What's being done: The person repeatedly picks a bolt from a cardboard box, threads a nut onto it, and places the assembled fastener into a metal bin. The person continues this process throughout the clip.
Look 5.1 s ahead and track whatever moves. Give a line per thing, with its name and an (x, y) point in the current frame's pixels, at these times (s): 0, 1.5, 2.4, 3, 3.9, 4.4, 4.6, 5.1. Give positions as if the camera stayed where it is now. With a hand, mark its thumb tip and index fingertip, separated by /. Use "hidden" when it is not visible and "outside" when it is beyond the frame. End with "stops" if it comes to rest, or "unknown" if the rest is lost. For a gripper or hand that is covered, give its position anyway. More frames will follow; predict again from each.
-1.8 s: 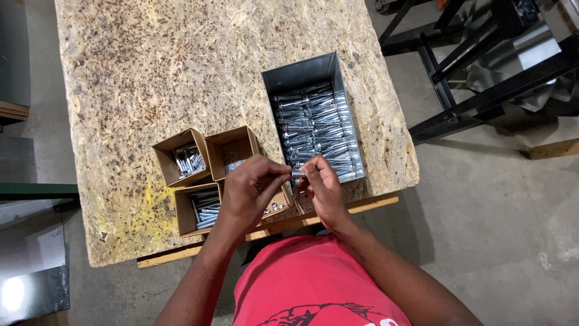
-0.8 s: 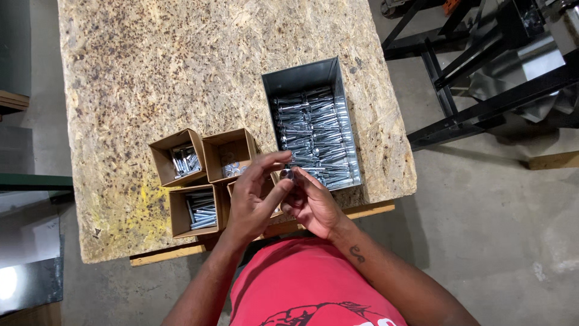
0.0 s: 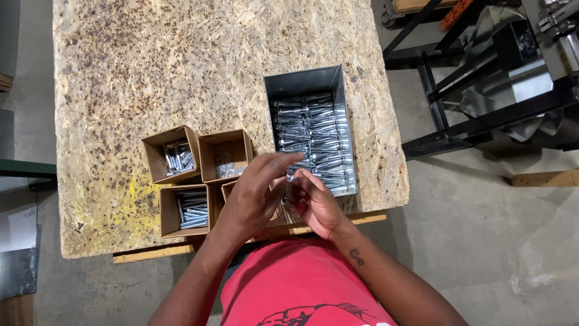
steel bolt with sleeve and nut: (292, 179) (300, 194) hidden hidden hidden hidden hidden hidden
left hand: (289, 183)/(302, 153) (284, 194)/(287, 190) (212, 214)/(221, 210) (194, 215)/(204, 212) (213, 224)/(217, 210) (199, 218)/(197, 214) (191, 168)/(194, 166) (206, 150)/(208, 145)
right hand: (298, 174)/(299, 182) (299, 183)/(297, 198) (328, 125)/(325, 124) (271, 181)/(271, 167) (206, 226)/(203, 216) (223, 216)/(224, 204) stops

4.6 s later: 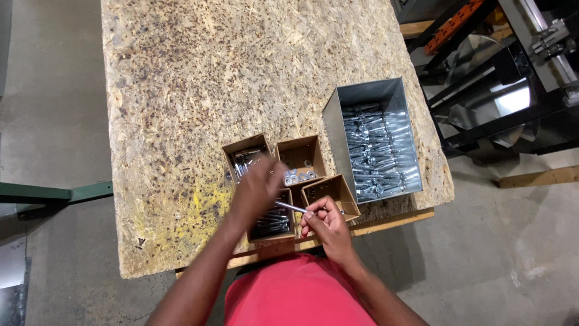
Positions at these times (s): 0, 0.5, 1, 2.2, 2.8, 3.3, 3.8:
steel bolt: (293, 208) (289, 210) (293, 206) (321, 185) (346, 195) (357, 190) (357, 189)
metal sleeve: hidden hidden (262, 155) (290, 165) (343, 195) (356, 191) (355, 189)
left hand: (286, 171)/(281, 170) (262, 159)/(262, 155) (259, 168)/(260, 145) (289, 166)/(287, 151) (351, 193)/(352, 184) (301, 161)/(299, 161) (297, 161)/(297, 165)
right hand: (308, 214)/(310, 209) (304, 216)/(306, 212) (307, 213)/(309, 212) (337, 194)/(336, 192) (353, 191)/(345, 190) (369, 183)/(360, 185) (368, 179)/(358, 182)

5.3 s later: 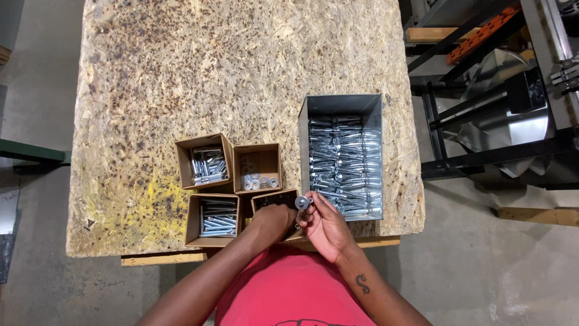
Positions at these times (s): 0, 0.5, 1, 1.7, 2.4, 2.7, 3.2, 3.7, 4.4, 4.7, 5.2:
steel bolt: (306, 202) (299, 203) (303, 200) (307, 188) (322, 194) (327, 198) (341, 200) (354, 202) (352, 204) (350, 201) (347, 197)
metal sleeve: (306, 202) (299, 203) (303, 200) (308, 191) (321, 194) (325, 198) (337, 199) (347, 199) (346, 202) (346, 200) (347, 197)
flat metal washer: (301, 202) (295, 204) (299, 201) (302, 192) (313, 195) (316, 197) (326, 198) hidden hidden hidden hidden
small steel nut: hidden hidden (284, 207) (298, 185) (314, 193) (320, 197) (334, 200) (338, 201) (342, 201) (344, 201) (333, 199)
left hand: (281, 221)/(283, 224) (292, 225)/(289, 226) (283, 210)/(288, 206) (301, 187)/(298, 179) (314, 197)/(310, 190) (320, 201)/(319, 194) (335, 207)/(334, 200) (348, 210)/(357, 206) (350, 212)/(356, 199) (350, 206)/(345, 197) (329, 202)/(331, 197)
right hand: (313, 195)/(306, 195) (308, 195)/(300, 196) (311, 189)/(302, 191) (319, 185)/(311, 187) (336, 188)/(325, 188) (339, 193)/(328, 193) (354, 195)/(341, 195) (360, 195)/(347, 194) (357, 195)/(345, 195) (360, 195)/(349, 194) (350, 201)/(344, 189)

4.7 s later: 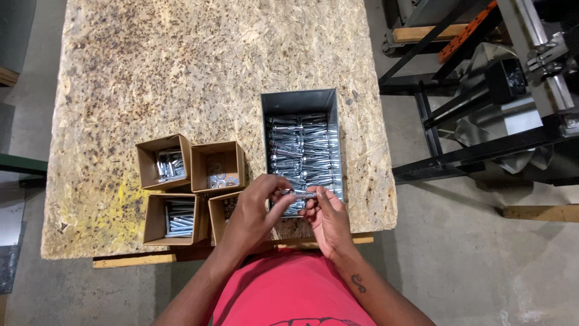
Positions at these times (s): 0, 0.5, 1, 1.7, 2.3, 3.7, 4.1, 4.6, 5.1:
steel bolt: hidden hidden hidden hidden hidden (179, 238) (192, 233) (200, 228) (207, 218)
metal sleeve: hidden hidden hidden hidden hidden hidden hidden (190, 154) (163, 176)
cardboard box of sleeves: (164, 162) (164, 162) (164, 162) (164, 162) (164, 162) (164, 162) (178, 154) (176, 156) (165, 161)
left hand: (294, 197)/(291, 189) (278, 194)/(279, 189) (285, 193)/(286, 189) (282, 216)/(285, 199) (186, 224)/(190, 219) (169, 164)/(173, 162) (180, 149)/(189, 156) (192, 169)/(189, 149) (156, 177)/(164, 157)
right hand: (319, 189)/(310, 189) (301, 194)/(299, 183) (314, 194)/(312, 197) (310, 203)/(302, 200) (330, 206)/(320, 205) (175, 246)/(174, 241) (183, 245)/(186, 236) (193, 242)/(196, 223) (209, 228)/(206, 211)

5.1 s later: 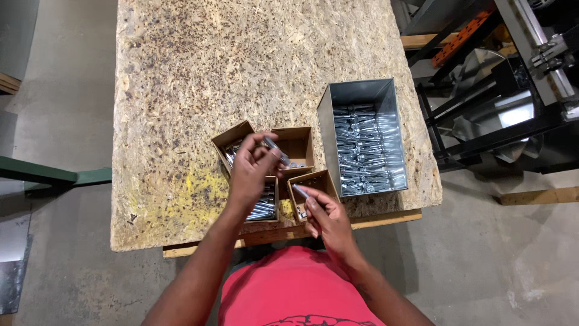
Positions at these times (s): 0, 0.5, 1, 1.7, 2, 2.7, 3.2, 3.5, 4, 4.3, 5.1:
steel bolt: (303, 193) (323, 192) (338, 190) (349, 185) (345, 182) (340, 181) (349, 183) (349, 185) (336, 188) (347, 184) (360, 172)
metal sleeve: (276, 151) (314, 180) (338, 190) (349, 185) (345, 182) (341, 182) (349, 184) (350, 186) (337, 188) (348, 185) (356, 176)
flat metal washer: hidden hidden hidden hidden hidden (339, 172) (346, 178) (345, 183) (330, 186) (341, 181) (351, 171)
cardboard box of nuts: (313, 195) (313, 195) (313, 195) (313, 195) (313, 195) (313, 195) (309, 196) (301, 199) (301, 197) (314, 196) (337, 174)
left hand: (276, 151)/(273, 136) (316, 183)/(313, 168) (307, 155)/(305, 153) (280, 157)/(284, 154) (288, 157)/(289, 160) (336, 168)/(336, 166) (304, 204)/(305, 209) (306, 206)/(303, 209) (306, 204)/(303, 212) (313, 201)/(313, 197) (358, 166)/(355, 161)
right hand: (309, 200)/(298, 188) (329, 197)/(319, 187) (343, 190)/(341, 191) (354, 188)/(346, 183) (350, 186)/(343, 180) (345, 183)/(341, 178) (355, 181)/(351, 179) (353, 183)/(348, 181) (343, 187)/(337, 185) (351, 183)/(347, 181) (363, 175)/(356, 172)

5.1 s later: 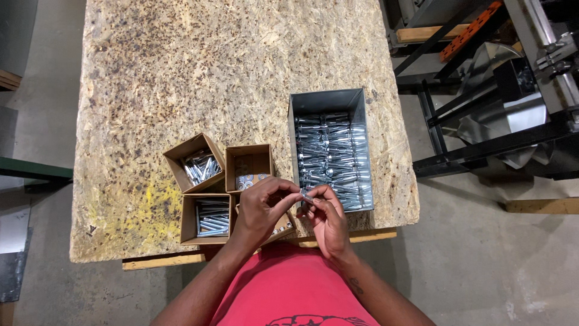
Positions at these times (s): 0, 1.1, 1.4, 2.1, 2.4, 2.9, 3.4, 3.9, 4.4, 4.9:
steel bolt: (308, 198) (315, 208) (314, 212) (314, 209) (311, 210) (309, 222) (285, 230) (321, 134) (311, 140) hidden
metal sleeve: (309, 199) (315, 208) (314, 211) (314, 209) (312, 210) (310, 221) (287, 229) (321, 134) (311, 140) hidden
left hand: (300, 194)/(298, 189) (305, 205)/(306, 200) (308, 208)/(308, 203) (305, 208)/(306, 202) (302, 211)/(302, 206) (299, 222)/(299, 219) (277, 233)/(278, 236) (211, 168)/(208, 169) (228, 220)/(227, 224) (234, 225)/(230, 225)
right hand: (316, 199)/(310, 195) (320, 208)/(315, 205) (319, 210)/(314, 207) (320, 208)/(314, 207) (318, 208)/(313, 206) (311, 215)/(307, 223) (288, 224)/(293, 238) (330, 138)/(324, 129) (316, 165)/(313, 155) (269, 203)/(264, 201)

